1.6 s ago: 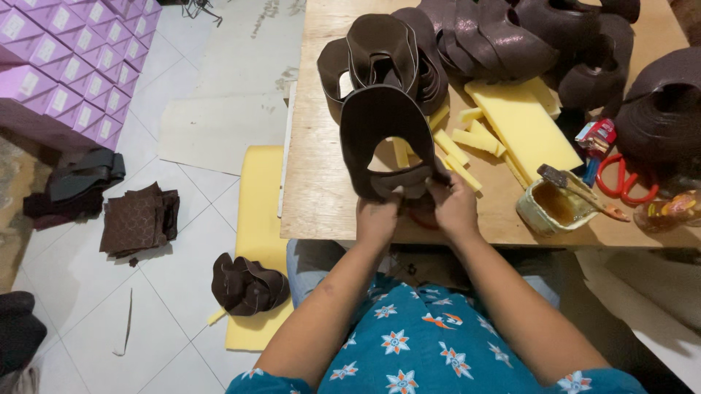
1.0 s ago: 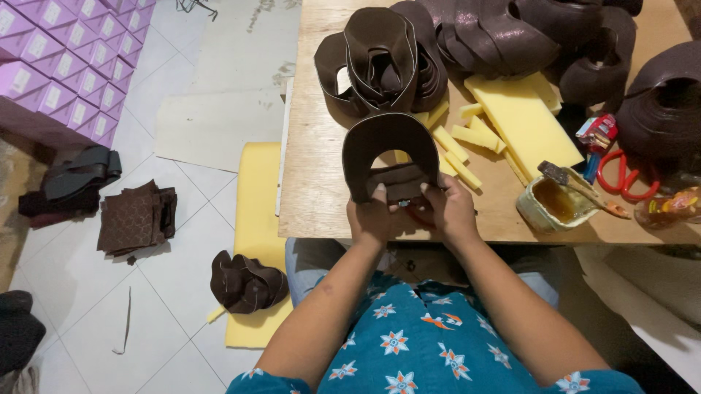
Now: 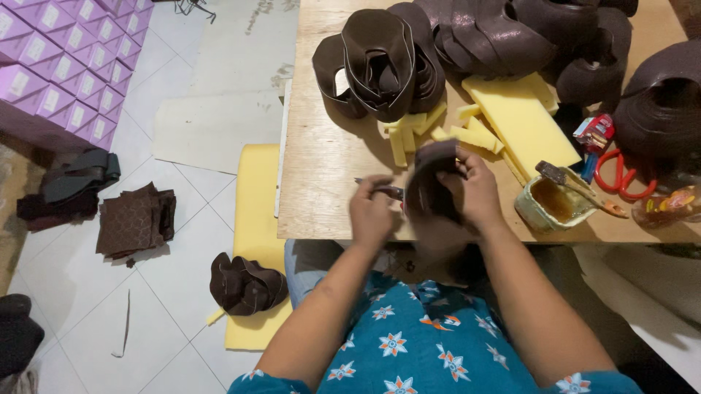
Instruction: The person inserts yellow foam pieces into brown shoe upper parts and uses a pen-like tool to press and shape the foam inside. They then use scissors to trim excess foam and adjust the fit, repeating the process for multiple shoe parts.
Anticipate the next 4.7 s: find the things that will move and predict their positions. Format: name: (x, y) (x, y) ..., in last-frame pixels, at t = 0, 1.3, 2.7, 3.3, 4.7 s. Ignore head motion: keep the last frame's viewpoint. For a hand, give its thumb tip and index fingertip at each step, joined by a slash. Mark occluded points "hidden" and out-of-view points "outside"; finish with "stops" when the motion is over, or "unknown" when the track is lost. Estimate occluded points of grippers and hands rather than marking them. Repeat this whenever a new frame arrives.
brown shoe upper: (436, 195) (433, 268) (442, 269) (438, 265) (436, 260)
left hand: (383, 193)/(392, 177) (412, 213)/(408, 198) (417, 211)/(418, 204) (409, 208)/(403, 191) (402, 199)/(398, 192)
right hand: (438, 169)/(443, 151) (431, 217)/(427, 202) (432, 223)/(433, 209) (422, 218)/(429, 210) (428, 202)/(425, 194)

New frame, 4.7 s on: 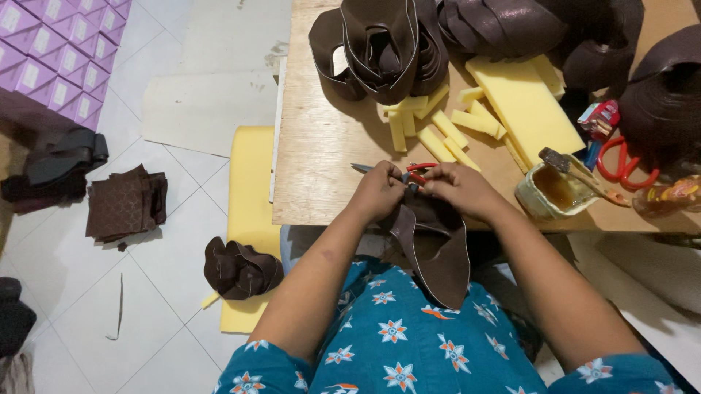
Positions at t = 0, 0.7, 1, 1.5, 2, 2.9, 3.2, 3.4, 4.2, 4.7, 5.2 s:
brown shoe upper: (433, 246) (387, 169) (367, 177) (334, 180) (392, 120) (399, 169) (389, 167) (392, 186) (324, 161) (311, 145) (331, 138)
red-handled scissors: (407, 174) (407, 174) (407, 174) (407, 174) (407, 174) (407, 174) (407, 174) (407, 174) (408, 181) (423, 185) (401, 232)
left hand: (400, 185)/(396, 178) (300, 124)/(301, 118) (418, 205)/(415, 176) (400, 174)/(393, 173) (398, 201)/(383, 175) (354, 180)/(379, 165) (347, 184)/(385, 190) (356, 194)/(403, 201) (313, 177)/(316, 161) (297, 162)/(302, 154) (322, 159)/(321, 146)
right hand: (426, 188)/(423, 180) (441, 169)/(445, 155) (429, 173)/(438, 156) (407, 192)/(403, 180) (420, 160)/(422, 154) (467, 158)/(437, 149) (459, 145)/(436, 169) (445, 158)/(420, 171) (434, 203)/(438, 182) (426, 225)/(424, 211) (426, 242)/(390, 252)

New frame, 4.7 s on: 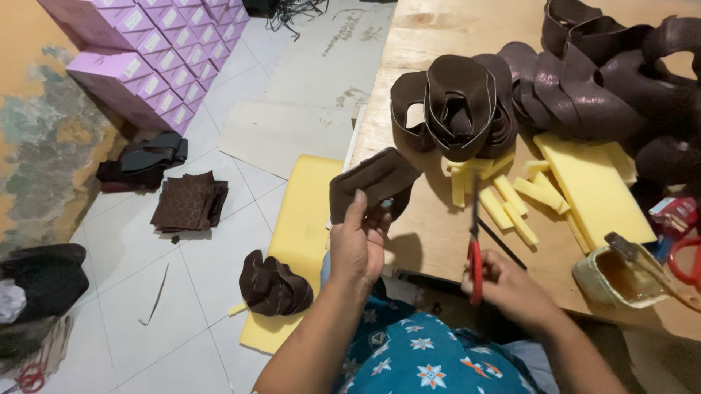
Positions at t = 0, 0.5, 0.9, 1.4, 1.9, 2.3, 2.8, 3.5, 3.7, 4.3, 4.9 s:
brown shoe upper: (373, 184) (396, 182) (401, 184) (401, 193) (400, 196) (402, 196) (400, 192) (476, 196) (458, 220) (424, 225) (430, 231)
red-handled scissors: (474, 243) (458, 289) (464, 287) (457, 280) (452, 282) (451, 284) (469, 247) (507, 270) stops
left hand: (358, 197)/(363, 191) (385, 199)/(385, 187) (389, 200)/(389, 188) (396, 206)/(393, 189) (396, 210)/(394, 197) (395, 209)/(393, 196) (390, 212)/(396, 212) (459, 261)/(452, 285) (449, 240)/(426, 231) (441, 226)/(441, 225) (446, 234)/(445, 232)
right hand: (469, 284)/(468, 269) (471, 300)/(429, 301) (480, 296)/(432, 301) (459, 294)/(432, 302) (453, 292)/(434, 307) (447, 302)/(441, 315) (466, 263)/(479, 249) (488, 210)/(480, 199) (477, 235)/(472, 227) (452, 250)/(464, 237) (460, 246)/(460, 241)

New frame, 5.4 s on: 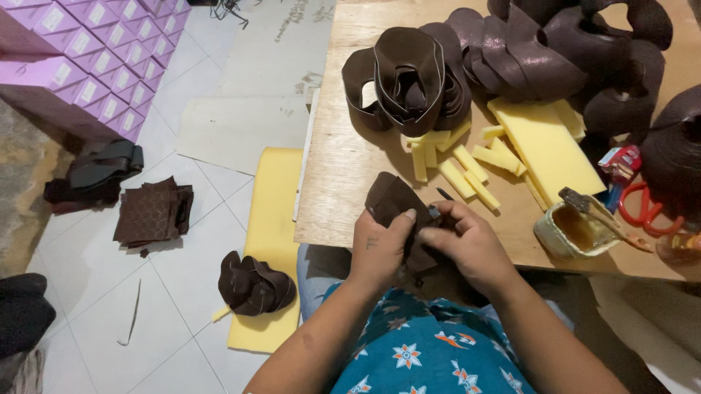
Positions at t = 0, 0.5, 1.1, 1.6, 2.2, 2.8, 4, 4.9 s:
brown shoe upper: (399, 213) (409, 222) (404, 217) (409, 221) (417, 225) (450, 233) (428, 206) (417, 217)
left hand: (411, 215)/(411, 205) (412, 215)/(416, 205) (414, 218)/(411, 203) (419, 227)/(417, 208) (416, 236)/(420, 197) (409, 247)/(409, 201) (384, 206)/(382, 195) (348, 179)/(390, 177)
right hand: (432, 229)/(429, 216) (454, 209)/(436, 217) (441, 226)/(441, 214) (432, 232)/(432, 225) (440, 231)/(433, 217) (480, 229)/(470, 218) (481, 177)/(475, 172) (459, 192)/(462, 174)

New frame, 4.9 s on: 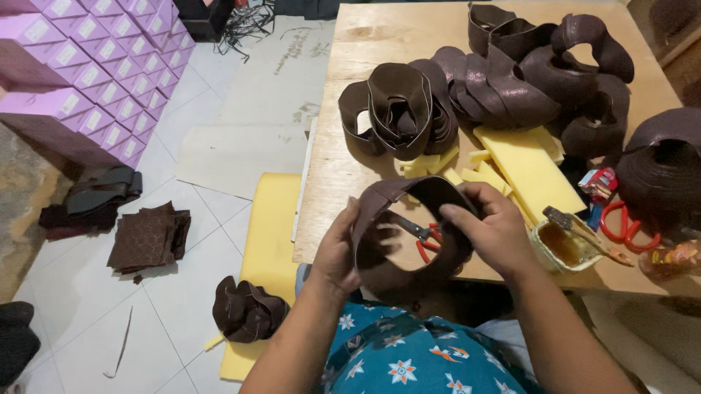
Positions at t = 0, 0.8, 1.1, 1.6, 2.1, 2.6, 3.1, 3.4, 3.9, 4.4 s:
brown shoe upper: (411, 235) (408, 202) (419, 213) (378, 186) (424, 212) (422, 193) (429, 208) (432, 189) (418, 179) (471, 205)
left hand: (345, 200)/(385, 198) (415, 256)/(419, 228) (423, 256)/(425, 245) (363, 205)/(376, 194) (387, 225)/(412, 233) (397, 224)/(420, 254) (394, 232)/(414, 230) (398, 235)/(404, 214) (416, 231)/(396, 201) (408, 237)/(388, 208)
right hand: (450, 212)/(452, 195) (439, 236)/(430, 219) (447, 225)/(431, 219) (446, 216)/(436, 216) (457, 250)/(437, 241) (461, 261)/(442, 271) (474, 252)/(461, 239) (463, 267)/(452, 232) (430, 232)/(431, 221) (439, 228)/(434, 220)

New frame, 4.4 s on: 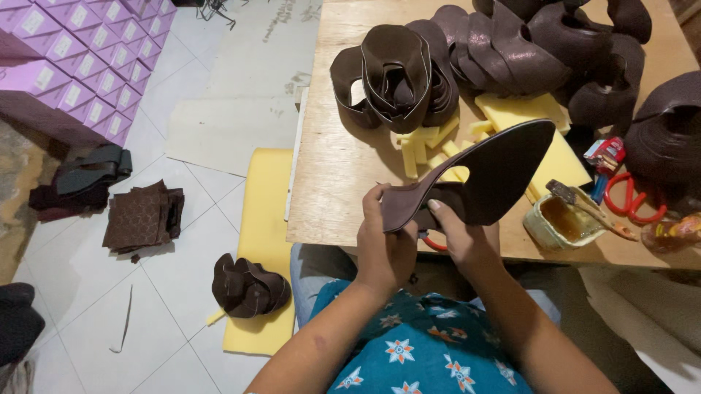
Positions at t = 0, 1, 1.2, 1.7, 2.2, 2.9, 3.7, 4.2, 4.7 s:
brown shoe upper: (471, 181) (333, 145) (251, 192) (212, 271) (225, 275) stops
left hand: (405, 215)/(385, 185) (314, 206)/(310, 204) (247, 244)/(250, 248) (209, 309)/(228, 312) (309, 239)/(303, 232) (368, 193)/(363, 196) (370, 200)/(364, 203) (366, 208)/(361, 212) (364, 224)/(358, 229)
right hand: (438, 204)/(432, 196) (425, 228)/(426, 193) (438, 218)/(437, 193) (430, 208)/(427, 191) (435, 212)/(436, 201) (421, 163)/(423, 156) (394, 75)/(404, 69) (464, 47)/(475, 33) (472, 12)/(478, 12)

